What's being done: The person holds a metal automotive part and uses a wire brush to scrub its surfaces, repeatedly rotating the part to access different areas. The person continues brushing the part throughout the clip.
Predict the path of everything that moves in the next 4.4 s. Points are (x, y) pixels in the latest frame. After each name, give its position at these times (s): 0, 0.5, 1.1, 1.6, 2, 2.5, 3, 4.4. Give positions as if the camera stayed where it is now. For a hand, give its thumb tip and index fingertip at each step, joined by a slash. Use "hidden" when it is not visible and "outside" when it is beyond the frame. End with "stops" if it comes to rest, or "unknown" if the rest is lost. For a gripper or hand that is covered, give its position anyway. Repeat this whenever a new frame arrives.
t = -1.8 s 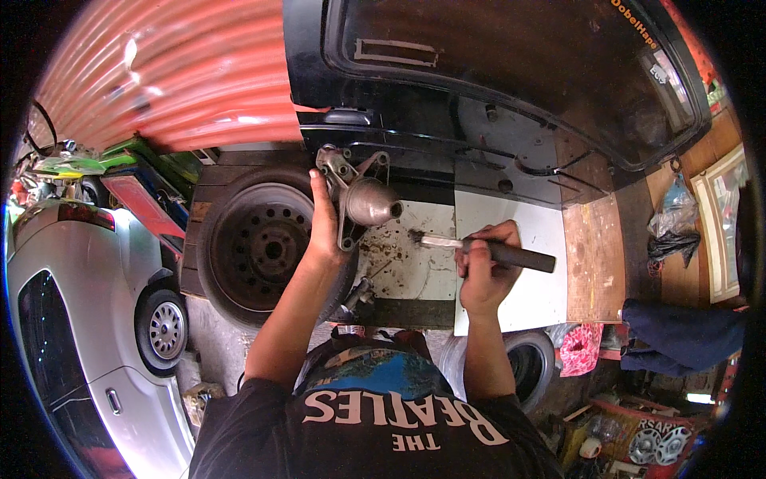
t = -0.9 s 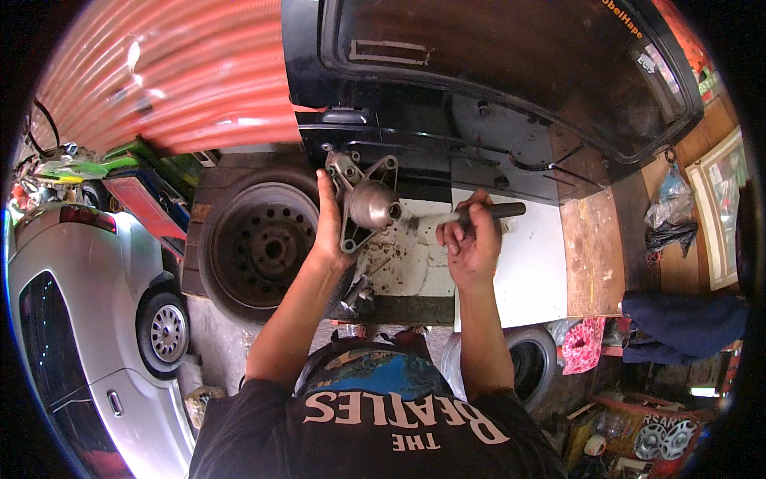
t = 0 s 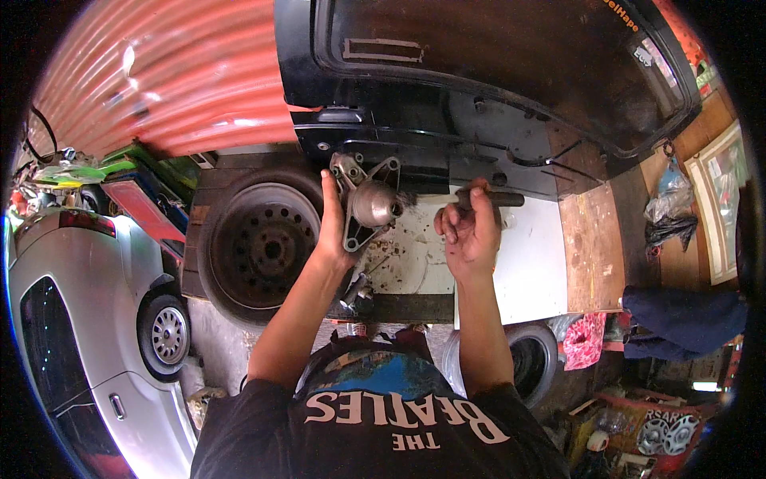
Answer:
silver metal starter motor housing: (366, 201) (368, 199) (370, 200) (371, 202) (374, 203) (381, 207) (376, 203) (391, 204)
wire brush with black handle: (464, 199) (485, 208) (466, 219) (471, 217) (479, 227) (498, 223) (501, 232) (471, 236)
left hand: (321, 171)/(378, 174) (323, 167)/(378, 172) (325, 169)/(381, 172) (327, 170)/(386, 175) (327, 171)/(386, 177) (332, 176)/(386, 173) (327, 177)/(377, 170) (355, 181)/(398, 188)
right hand: (469, 192)/(466, 193) (494, 202)/(490, 195) (476, 213)/(479, 213) (482, 212)/(485, 215) (485, 218)/(489, 220) (504, 221)/(503, 217) (506, 224)/(506, 224) (451, 231)/(453, 229)

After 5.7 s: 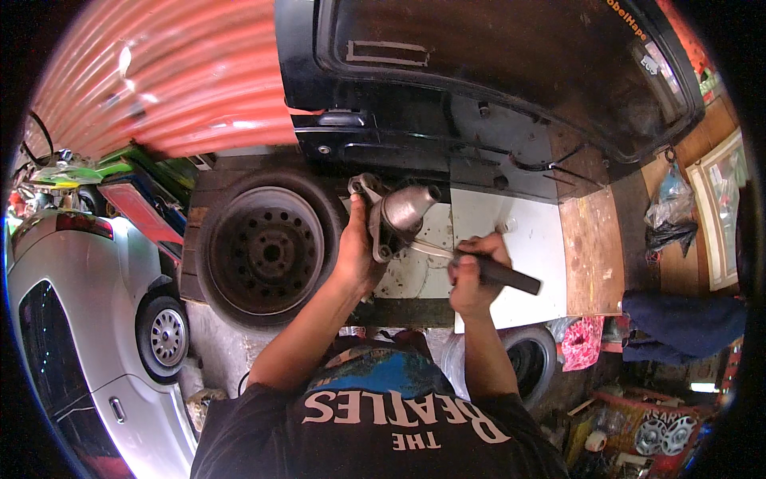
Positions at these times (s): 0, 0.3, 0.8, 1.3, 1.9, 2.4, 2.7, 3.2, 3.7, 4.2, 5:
silver metal starter motor housing: (393, 214) (386, 216) (391, 218) (393, 220) (387, 220) (382, 220) (378, 215) (382, 213) (402, 228) (422, 215) (408, 225)
wire brush with black handle: (470, 261) (494, 245) (484, 249) (489, 261) (469, 273) (479, 249) (474, 253) (466, 258) (473, 232) (449, 253) (463, 285)
left hand: (356, 193)/(401, 193) (352, 193)/(395, 191) (354, 194)/(397, 191) (356, 198)/(400, 197) (350, 199)/(396, 197) (349, 203)/(392, 197) (346, 200)/(388, 193) (345, 199)/(389, 192) (372, 197)/(380, 193) (430, 253)/(392, 199) (420, 247)/(388, 202)
right hand: (470, 256)/(466, 251) (495, 235)/(490, 236) (489, 232)/(487, 235) (492, 246)/(494, 245) (466, 264)/(472, 255) (475, 239)/(475, 238) (468, 249)/(470, 244) (461, 250)/(461, 250) (449, 241)/(463, 220) (427, 249)/(439, 234) (438, 273)/(460, 262)

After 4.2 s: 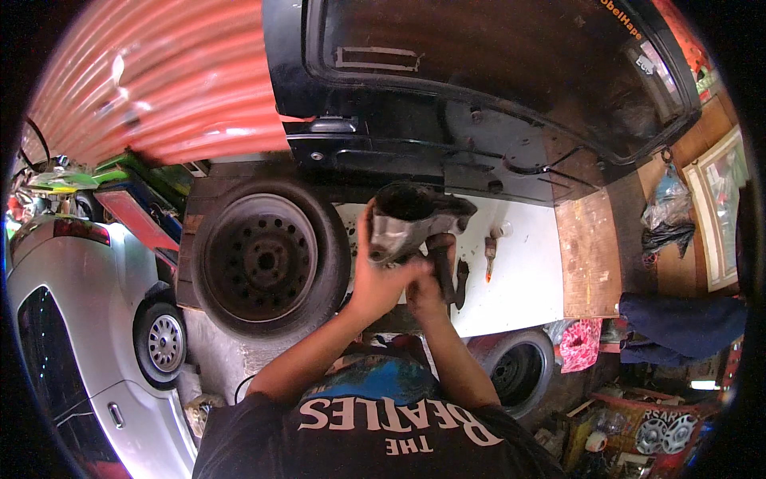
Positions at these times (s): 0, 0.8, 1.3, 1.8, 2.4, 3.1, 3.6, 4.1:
silver metal starter motor housing: (413, 223) (398, 234) (396, 224) (379, 216) (357, 206) (359, 213) (359, 224) (370, 227)
wire brush with black handle: (440, 261) (454, 294) (452, 288) (428, 283) (439, 283) (459, 273) (467, 269) (480, 274)
left hand: (421, 261)/(382, 208) (410, 255)/(378, 211) (406, 246)/(374, 204) (390, 233)/(348, 194) (366, 218)/(333, 191) (349, 216)/(344, 205) (356, 231)/(339, 205) (371, 238)/(345, 204)
right hand: (418, 257)/(431, 242) (429, 282)/(450, 271) (435, 267)/(449, 267) (416, 260)/(427, 261) (418, 264)/(426, 262) (436, 260)/(450, 256) (452, 252)/(464, 254) (464, 252)/(476, 258)

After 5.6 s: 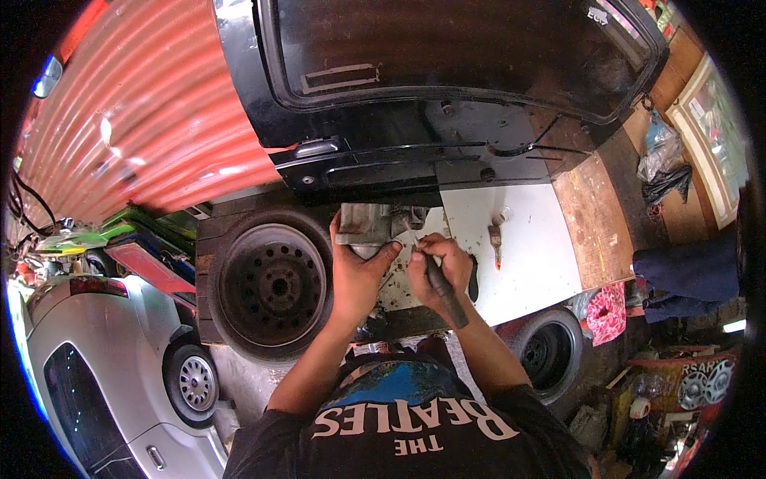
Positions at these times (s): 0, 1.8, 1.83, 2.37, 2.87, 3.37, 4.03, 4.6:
silver metal starter motor housing: (373, 225) (390, 234) (390, 233) (379, 237) (378, 245) stops
wire brush with black handle: (436, 274) (447, 232) (447, 232) (475, 266) (453, 285) (462, 284) (467, 278) (471, 279)
left hand: (393, 241)/(358, 211) (366, 254)/(344, 211) (362, 253)/(336, 217) (334, 232)/(362, 221) (321, 235)/(363, 223) (323, 239)/(357, 232) (322, 247)/(353, 239) (323, 240)/(353, 234)
right hand: (410, 254)/(427, 246) (422, 230)/(430, 208) (422, 230)/(432, 209) (473, 264)/(462, 248) (435, 283)/(447, 265) (445, 279)/(455, 260) (451, 278)/(464, 261) (444, 275)/(454, 257)

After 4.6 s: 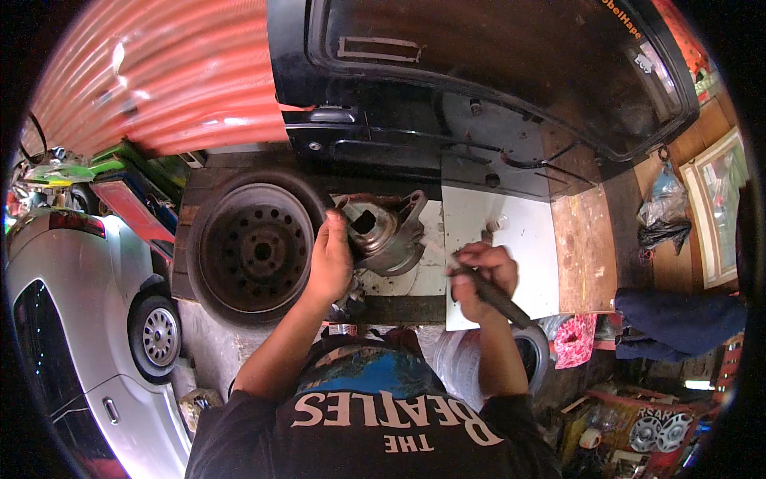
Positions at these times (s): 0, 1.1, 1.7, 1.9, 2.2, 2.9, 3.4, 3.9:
silver metal starter motor housing: (383, 232) (377, 225) (378, 220) (381, 220) (386, 224) (378, 215) (378, 215) (370, 213)
wire brush with black handle: (475, 280) (463, 266) (468, 258) (470, 249) (456, 269) (456, 265) (447, 268) (468, 252)
left hand: (328, 210)/(357, 211) (328, 204)/(356, 201) (342, 210)/(368, 194) (354, 225)/(368, 200) (368, 231)/(377, 202) (358, 220)/(369, 195) stops
right hand: (449, 271)/(462, 255) (437, 255)/(450, 242) (443, 255)/(457, 243) (444, 249)/(461, 236) (428, 265)/(446, 247) (429, 259)/(444, 246) (430, 265)/(438, 257) (466, 253)/(449, 235)

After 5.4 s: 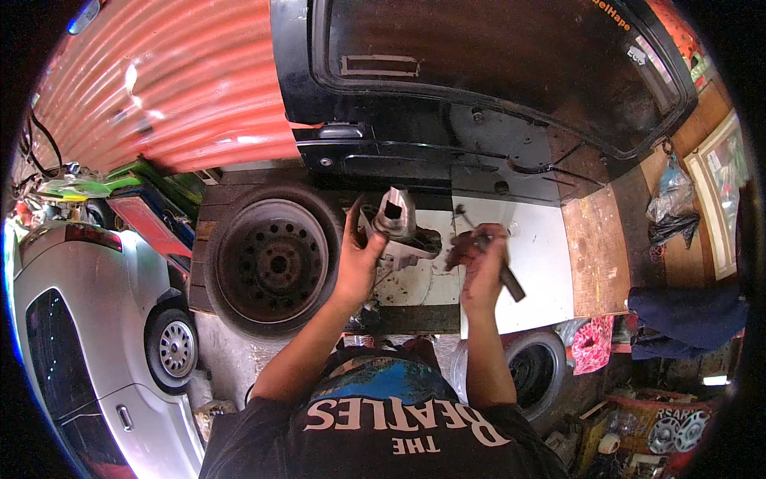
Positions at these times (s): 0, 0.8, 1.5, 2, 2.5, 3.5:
silver metal starter motor housing: (397, 228) (380, 256) (382, 262) (379, 260) (380, 258) (375, 249)
wire brush with black handle: (490, 253) (459, 255) (465, 256) (462, 254) (463, 242) (459, 240)
left hand: (386, 236)/(369, 199) (349, 222)/(390, 225) (344, 221)/(388, 227) (346, 220)/(386, 225) (348, 219)/(388, 224) (344, 218)/(382, 219)
right hand: (495, 237)/(476, 233) (440, 262)/(452, 249) (447, 245)/(459, 238) (448, 247)/(454, 239) (449, 236)/(455, 229) (446, 237)/(449, 232)

